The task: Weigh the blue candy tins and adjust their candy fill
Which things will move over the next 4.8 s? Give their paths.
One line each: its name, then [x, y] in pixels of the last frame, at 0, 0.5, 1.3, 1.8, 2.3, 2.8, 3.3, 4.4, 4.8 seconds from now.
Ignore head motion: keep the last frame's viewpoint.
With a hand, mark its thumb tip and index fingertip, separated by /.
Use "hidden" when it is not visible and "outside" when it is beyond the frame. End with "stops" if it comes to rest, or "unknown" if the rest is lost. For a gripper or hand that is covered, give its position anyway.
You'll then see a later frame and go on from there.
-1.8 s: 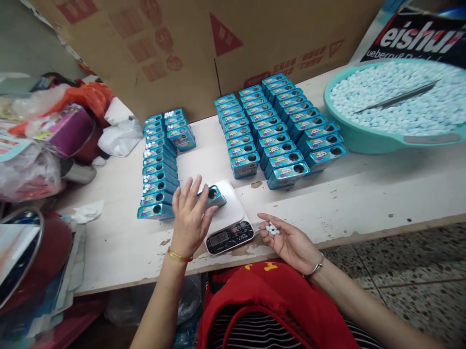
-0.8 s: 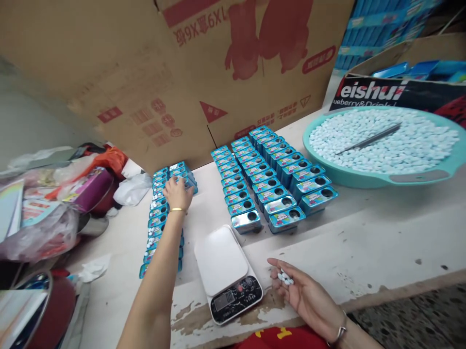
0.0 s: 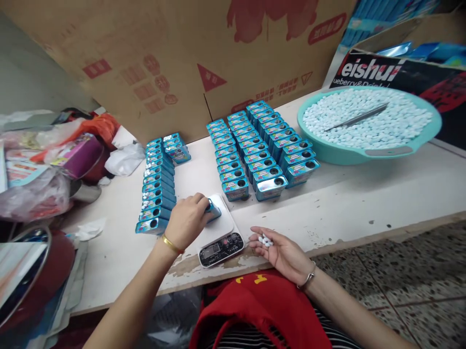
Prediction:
blue candy tin: [210, 210] [203, 214] [203, 214] [207, 216] [206, 219] [200, 214] [202, 214] [209, 222] [200, 221]
handful of pale blue candies: [265, 240] [257, 243] [243, 246] [229, 227] [231, 226] [247, 230] [257, 254] [230, 229] [229, 227]
left hand: [212, 212]/[207, 209] [261, 260]/[263, 258] [227, 244]/[212, 226] [205, 228]/[215, 217] [198, 228]/[206, 217] [204, 221]/[197, 208] [250, 256]/[255, 248] [203, 226]/[204, 212] [196, 230]/[205, 219]
right hand: [261, 230]/[254, 229] [256, 241]/[252, 243] [240, 235]/[235, 235] [229, 214]/[222, 210] [226, 215]/[221, 211] [244, 219]/[239, 218] [252, 240]/[247, 237] [229, 217]/[221, 215] [223, 215]/[215, 212]

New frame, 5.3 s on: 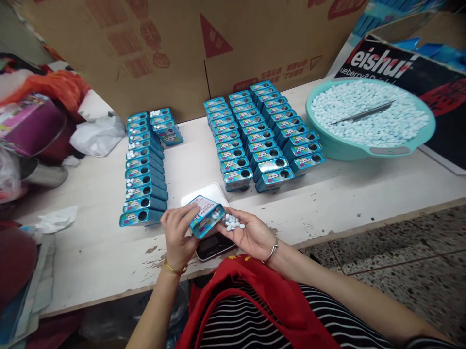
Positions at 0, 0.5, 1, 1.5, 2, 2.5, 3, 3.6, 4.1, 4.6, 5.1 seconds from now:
blue candy tin: [205, 216] [199, 205] [200, 207] [200, 207] [200, 207] [200, 207] [200, 207] [181, 145] [189, 111] [194, 116] [194, 116]
blue candy tin: [169, 134] [169, 134] [169, 134] [169, 134] [169, 134] [169, 134] [169, 134] [169, 134] [169, 134] [164, 128] [209, 201]
handful of pale blue candies: [233, 222] [250, 223] [263, 239] [259, 240] [255, 233] [273, 236] [277, 234] [272, 228] [272, 231] [273, 235] [273, 238]
left hand: [199, 222]/[201, 209] [204, 218]/[184, 198] [264, 246]/[265, 245] [246, 239]/[249, 236] [213, 211]/[214, 205] [282, 275]/[275, 270] [197, 217]/[189, 195] [184, 152]/[183, 139] [184, 114]/[184, 105] [169, 133]/[169, 133] [210, 202]/[204, 203]
right hand: [228, 210]/[222, 207] [247, 214]/[240, 211] [256, 229]/[250, 226] [253, 228]/[247, 225] [252, 223]/[246, 222] [265, 228]/[260, 221] [269, 223]/[266, 223] [263, 217]/[260, 219] unknown

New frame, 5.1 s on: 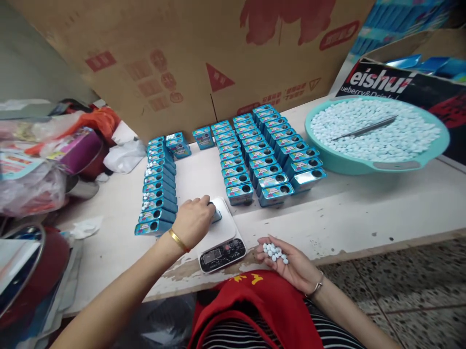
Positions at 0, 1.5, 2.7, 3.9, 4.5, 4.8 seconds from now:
blue candy tin: [213, 213] [204, 217] [209, 227] [208, 217] stops
handful of pale blue candies: [275, 253] [240, 245] [236, 233] [259, 242] [245, 243] [245, 245]
left hand: [212, 214]/[208, 215] [209, 230]/[188, 204] [204, 234]/[205, 220] [175, 227]/[170, 216] [220, 249]/[221, 232] [236, 244]/[242, 237]
right hand: [267, 237]/[261, 241] [235, 232]/[228, 233] [232, 221]/[229, 218] [257, 230]/[247, 225] [245, 229]/[235, 226] [238, 229]/[232, 225]

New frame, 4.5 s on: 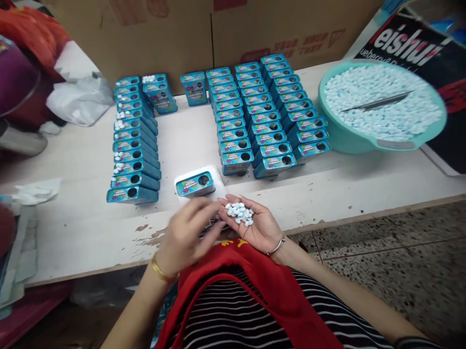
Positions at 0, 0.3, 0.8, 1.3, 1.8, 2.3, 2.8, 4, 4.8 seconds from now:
handful of pale blue candies: [240, 213] [242, 215] [240, 208] [258, 210] [256, 213] [248, 213] [248, 215] [261, 210] [247, 214]
left hand: [215, 219]/[219, 202] [232, 215]/[240, 207] [208, 181]/[209, 179] [152, 178]/[152, 173] [165, 189]/[166, 182] [207, 198]/[210, 181] [236, 212]/[242, 210] [166, 179]/[167, 181] [237, 209]/[241, 207]
right hand: [240, 199]/[230, 196] [234, 199]/[229, 194] [236, 193]/[226, 190] [255, 198]/[248, 192] [254, 200]/[245, 194] [245, 200]/[235, 196] [243, 200]/[233, 193] [259, 198]/[248, 190] [241, 202]/[232, 194]

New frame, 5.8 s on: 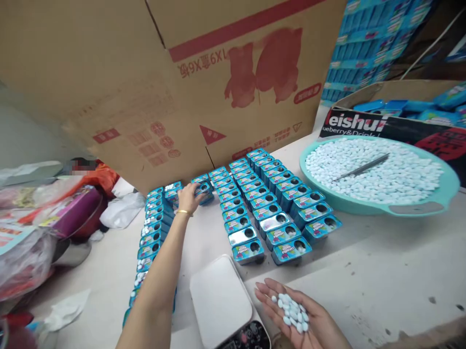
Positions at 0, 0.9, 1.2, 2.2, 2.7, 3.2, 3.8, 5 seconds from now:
blue candy tin: [174, 195] [196, 248] [224, 290] [216, 295] [214, 294] [222, 309] [221, 309] [215, 300]
handful of pale blue candies: [292, 311] [303, 322] [308, 348] outside [267, 334] [260, 326] [262, 323] [290, 326]
left hand: [203, 193]/[200, 186] [199, 251]/[192, 254] [226, 296]/[221, 295] outside [224, 311]/[204, 278] [223, 332]/[237, 317] [224, 323]/[223, 305] [192, 310]/[186, 294]
right hand: [283, 288]/[268, 281] [293, 301]/[278, 291] [295, 321]/[276, 310] [297, 348]/[289, 343] [259, 309]/[247, 306] [249, 300]/[242, 297] [255, 301]/[247, 293] [282, 305]/[271, 294]

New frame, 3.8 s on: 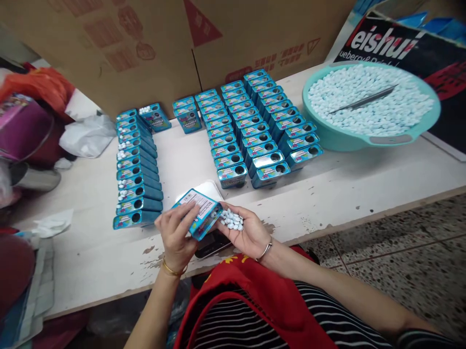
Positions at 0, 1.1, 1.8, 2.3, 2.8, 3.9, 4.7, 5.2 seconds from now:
blue candy tin: [198, 212] [193, 207] [191, 203] [182, 125] [190, 127] stops
blue candy tin: [154, 117] [154, 117] [154, 117] [154, 117] [149, 119] [195, 202] stops
handful of pale blue candies: [232, 220] [252, 221] [246, 221] [248, 209] [248, 204] [264, 245] [253, 240] [243, 227]
left hand: [200, 221]/[200, 208] [171, 214]/[164, 203] [194, 218]/[185, 196] [180, 130]/[177, 119] [152, 115]/[153, 114] [255, 247]/[258, 238] [240, 236]/[242, 236] [189, 195]/[193, 193]
right hand: [227, 207]/[221, 202] [249, 209]/[242, 203] [242, 212]/[235, 207] [243, 196]/[237, 195] [243, 193]/[238, 192] [253, 227]/[251, 225] [242, 225]/[238, 223] [238, 215]/[228, 211]

